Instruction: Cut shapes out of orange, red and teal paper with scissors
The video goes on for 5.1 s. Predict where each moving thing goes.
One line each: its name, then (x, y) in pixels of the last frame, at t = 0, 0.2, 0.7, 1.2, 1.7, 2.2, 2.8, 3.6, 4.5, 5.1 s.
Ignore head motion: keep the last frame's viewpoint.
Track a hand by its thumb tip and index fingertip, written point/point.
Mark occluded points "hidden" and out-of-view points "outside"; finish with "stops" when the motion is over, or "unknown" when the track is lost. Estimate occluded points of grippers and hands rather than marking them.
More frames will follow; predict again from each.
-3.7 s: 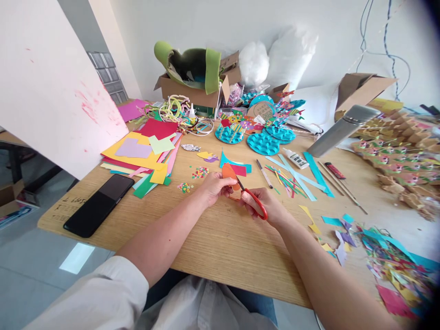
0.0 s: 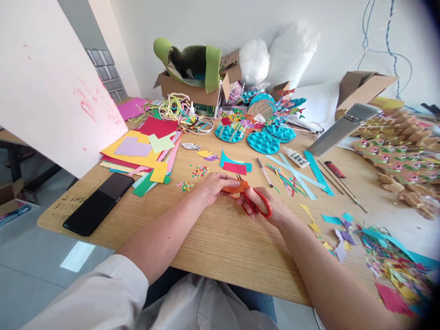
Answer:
orange paper piece: (235, 189) (235, 189) (235, 189) (235, 188) (235, 186) (234, 185) (233, 184) (234, 184) (233, 180) (232, 180)
right hand: (245, 187)/(240, 207) (245, 187)/(240, 207) (243, 188)/(242, 207) (244, 188)/(242, 206) (243, 188)/(241, 206) (240, 191)/(241, 207) (239, 191)/(242, 208) (239, 191)/(241, 207) (238, 192)/(241, 207) (235, 194)/(248, 208)

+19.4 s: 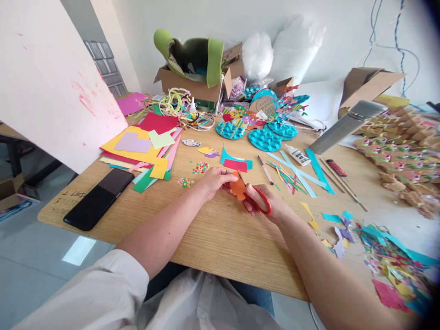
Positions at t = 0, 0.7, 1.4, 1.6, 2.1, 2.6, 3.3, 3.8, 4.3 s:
right hand: (243, 186)/(247, 207) (238, 190)/(243, 205) (239, 189)/(246, 207) (240, 188)/(244, 206) (238, 189)/(249, 208) stops

